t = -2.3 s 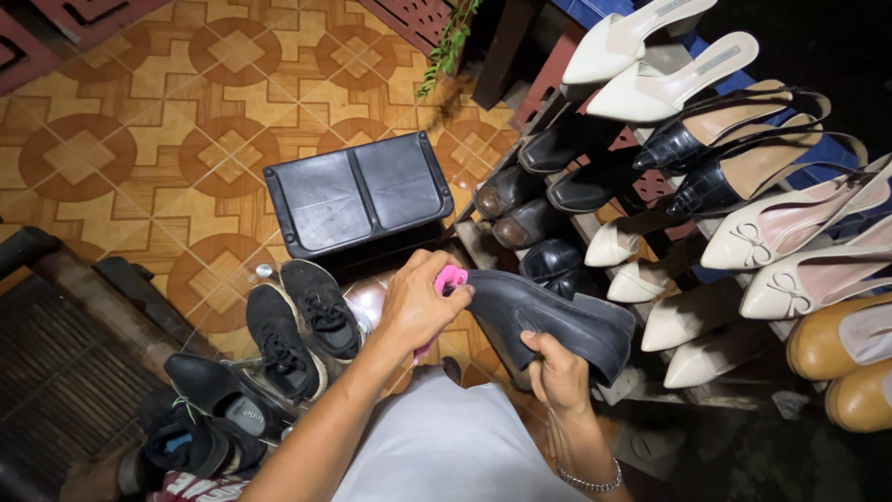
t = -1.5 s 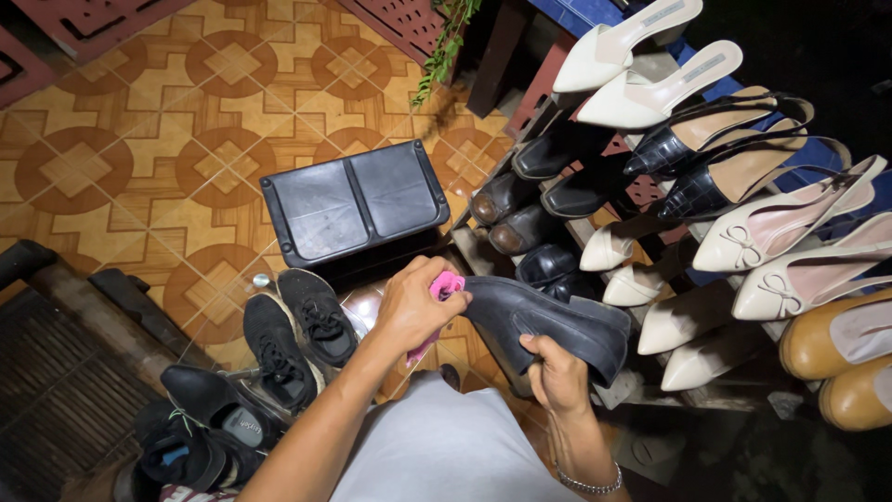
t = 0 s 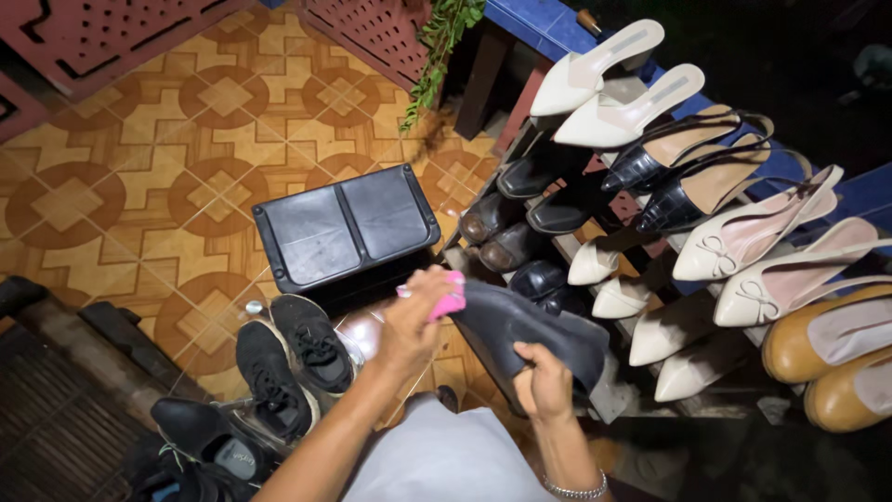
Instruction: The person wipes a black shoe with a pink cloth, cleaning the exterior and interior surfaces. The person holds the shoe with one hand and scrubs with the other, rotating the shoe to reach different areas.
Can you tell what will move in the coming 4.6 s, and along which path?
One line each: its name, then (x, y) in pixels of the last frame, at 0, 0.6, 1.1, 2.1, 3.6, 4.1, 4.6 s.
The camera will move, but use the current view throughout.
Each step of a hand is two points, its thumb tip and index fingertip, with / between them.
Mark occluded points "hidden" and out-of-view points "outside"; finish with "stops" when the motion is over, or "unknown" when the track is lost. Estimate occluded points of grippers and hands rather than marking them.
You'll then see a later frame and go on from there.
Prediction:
black leather slip-on shoe: (527, 332) (524, 354) (468, 375) (464, 358) (492, 319) (510, 321) (506, 312)
pink cloth: (447, 297) (482, 329) (556, 342) (561, 348) (501, 315) (458, 268) (489, 347)
left hand: (431, 312)/(451, 287) (466, 349)/(485, 327) (542, 343)/(559, 334) (534, 359)/(559, 351) (495, 343)/(516, 316) (460, 285)/(463, 256) (480, 330)/(503, 327)
right hand: (524, 344)/(519, 323) (495, 365)/(481, 361) (457, 377)/(465, 345) (474, 374)/(472, 349) (547, 320)/(510, 303) (558, 316)/(509, 295) (570, 322)/(512, 303)

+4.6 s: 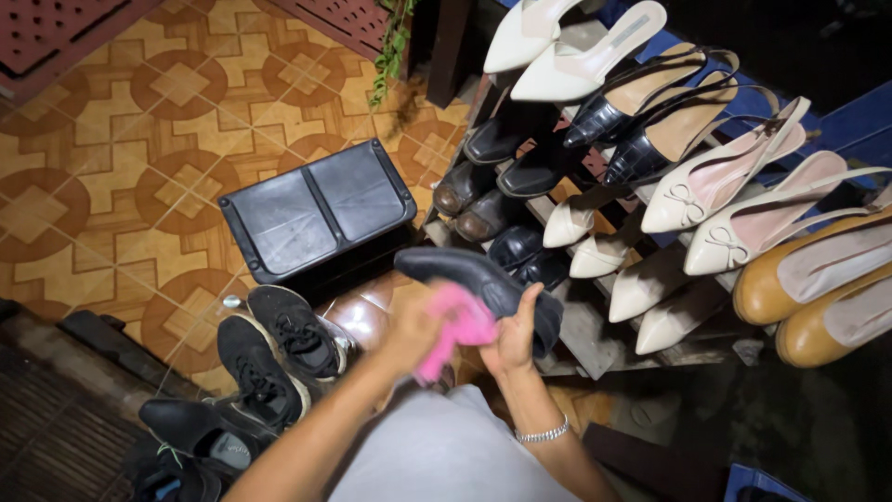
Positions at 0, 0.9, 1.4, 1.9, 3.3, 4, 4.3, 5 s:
black leather slip-on shoe: (477, 283) (445, 244) (466, 264) (481, 247) (485, 256) (475, 250) (475, 277) (499, 300)
pink cloth: (457, 321) (465, 269) (382, 224) (462, 291) (456, 241) (456, 279) (426, 219) (443, 245)
left hand: (447, 304)/(470, 299) (478, 294)/(489, 266) (397, 249)/(396, 218) (450, 304)/(468, 286) (448, 270)/(458, 245) (458, 300)/(471, 279) (426, 237)/(431, 208) (447, 254)/(450, 237)
right hand: (541, 287)/(482, 273) (538, 269)/(479, 251) (535, 271)/(478, 255) (540, 262)/(496, 241) (535, 264)/(485, 244) (545, 265)/(486, 236) (532, 274)/(471, 246) (471, 317)/(457, 284)

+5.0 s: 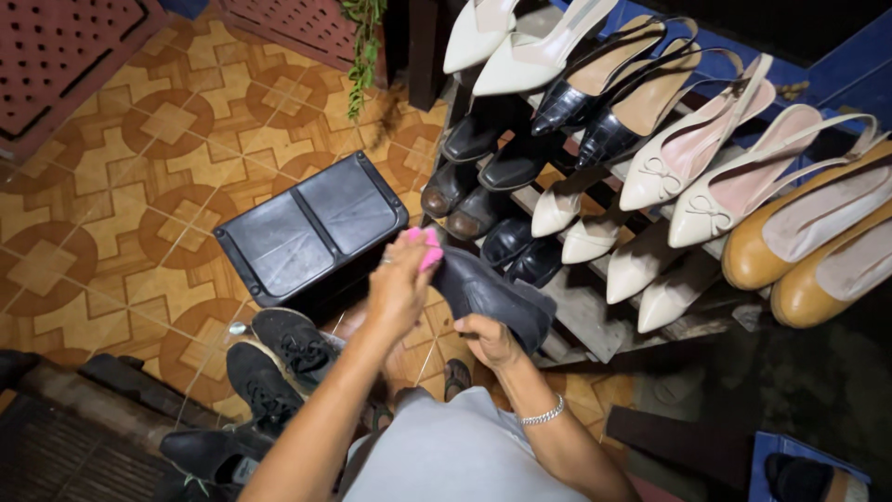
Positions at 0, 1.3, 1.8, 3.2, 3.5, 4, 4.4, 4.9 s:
black leather slip-on shoe: (488, 296) (472, 326) (431, 317) (451, 222) (463, 197) (449, 202) (464, 236) (441, 193)
pink cloth: (424, 248) (493, 295) (528, 318) (384, 231) (428, 260) (407, 289) (413, 297) (408, 306)
left hand: (429, 257)/(430, 239) (472, 317)/(501, 293) (510, 347)/(533, 335) (392, 263)/(379, 215) (422, 307)/(434, 267) (408, 266)/(416, 236) (418, 274)/(433, 247) (413, 270)/(430, 251)
right hand: (461, 316)/(445, 285) (440, 356)/(430, 334) (443, 348)/(442, 314) (499, 219)/(464, 203) (502, 207)/(471, 185) (485, 213)/(453, 194) (514, 268)/(456, 243) (482, 222)/(428, 209)

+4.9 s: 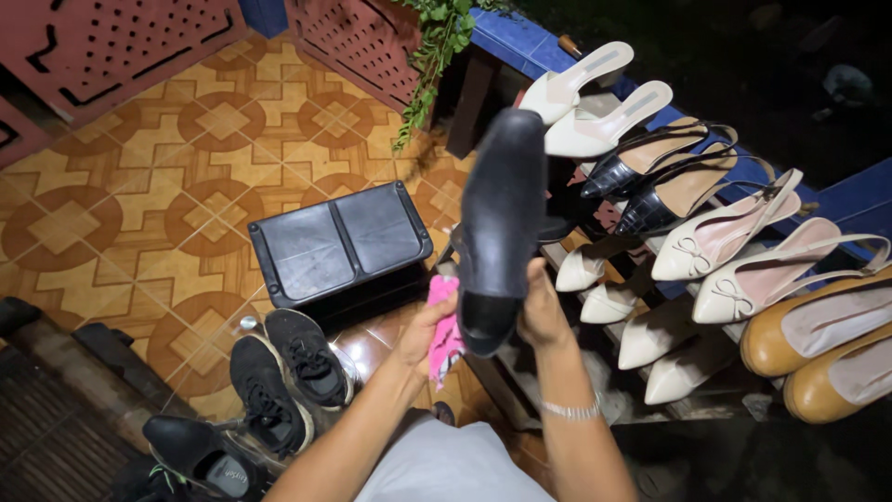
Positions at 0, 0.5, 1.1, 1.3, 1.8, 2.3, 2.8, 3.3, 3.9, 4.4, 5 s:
black leather slip-on shoe: (499, 230) (510, 227) (522, 239) (501, 232) (484, 243) (454, 253) (474, 243) (472, 245) (524, 235) (524, 237) (502, 252)
pink cloth: (443, 328) (434, 300) (417, 297) (471, 289) (463, 326) (467, 328) (466, 336) (464, 347) (412, 315) (497, 306) (505, 327)
left hand: (456, 295)/(473, 281) (432, 289)/(446, 269) (412, 297)/(411, 288) (466, 333)/(465, 300) (448, 377)/(484, 340) (449, 334)/(451, 324) (454, 299)/(466, 277) (470, 376)/(475, 348) (422, 310)/(416, 283) (482, 353)/(502, 323) (481, 374)/(514, 345)
right hand: (540, 261)/(485, 242) (533, 271)/(500, 232) (572, 250)/(513, 240) (542, 258)/(501, 240) (529, 258)/(487, 264) (493, 264)/(451, 285) (511, 254)/(475, 262) (510, 259)/(484, 251) (567, 252)/(528, 251) (563, 267)/(525, 270) (546, 266)/(500, 257)

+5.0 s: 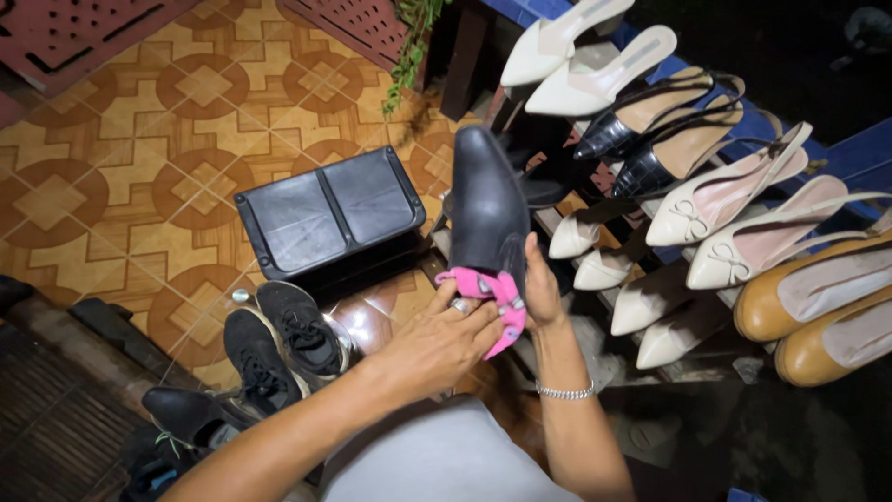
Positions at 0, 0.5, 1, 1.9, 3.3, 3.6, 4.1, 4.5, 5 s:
black leather slip-on shoe: (489, 220) (479, 225) (484, 211) (507, 213) (483, 219) (512, 212) (491, 210) (502, 217) (488, 233)
pink cloth: (491, 298) (484, 277) (476, 278) (461, 281) (461, 296) (385, 295) (436, 274) (465, 291) (415, 302)
left hand: (467, 346)/(500, 317) (461, 309)/(468, 301) (500, 265)/(509, 240) (424, 320)/(455, 306) (450, 322)/(462, 323) (374, 284)/(394, 287) (493, 294)/(490, 269) (499, 347)/(492, 321) (396, 324)/(386, 325)
right hand: (535, 235)/(488, 226) (523, 235)/(479, 233) (525, 227)/(485, 224) (548, 228)/(525, 215) (522, 239)/(493, 235) (555, 229)/(517, 216) (528, 249)/(495, 244) (543, 245)/(509, 236) (518, 249)/(511, 261)

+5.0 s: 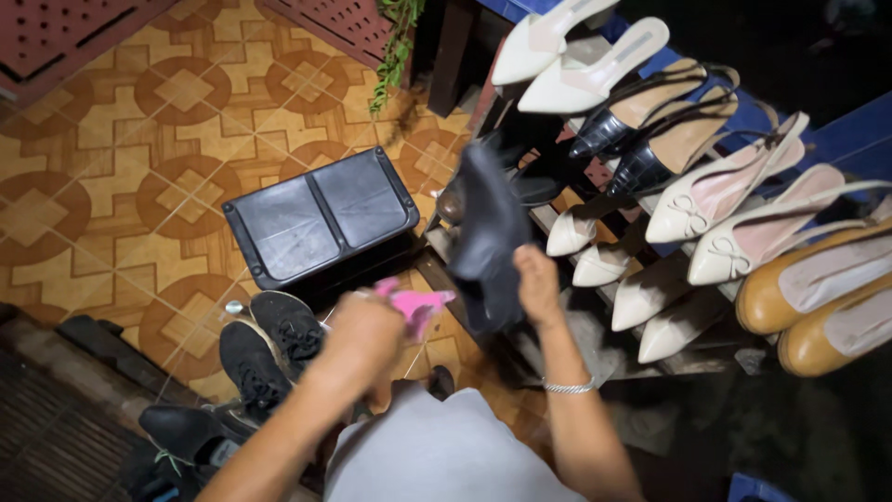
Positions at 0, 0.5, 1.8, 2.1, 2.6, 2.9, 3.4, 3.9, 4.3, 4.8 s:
black leather slip-on shoe: (486, 231) (489, 216) (469, 240) (472, 242) (479, 232) (482, 235) (476, 233) (486, 241) (463, 241) (485, 239)
pink cloth: (414, 305) (483, 304) (413, 297) (429, 294) (456, 288) (457, 319) (477, 264) (417, 302) (454, 292) (450, 321)
left hand: (396, 329)/(385, 330) (488, 338)/(475, 301) (461, 310)/(458, 307) (471, 296)/(480, 257) (475, 328)/(472, 316) (455, 321)/(460, 317) (458, 300)/(480, 275) (394, 304)/(408, 296) (472, 290)/(462, 275) (451, 305)/(432, 272)
right hand: (518, 247)/(510, 258) (534, 237)/(489, 232) (512, 249)/(478, 255) (509, 268)/(478, 280) (513, 252)/(486, 249) (510, 251)/(500, 279) (503, 270)/(487, 261) (519, 259)/(494, 257) (492, 271)/(471, 272) (514, 267)/(498, 257)

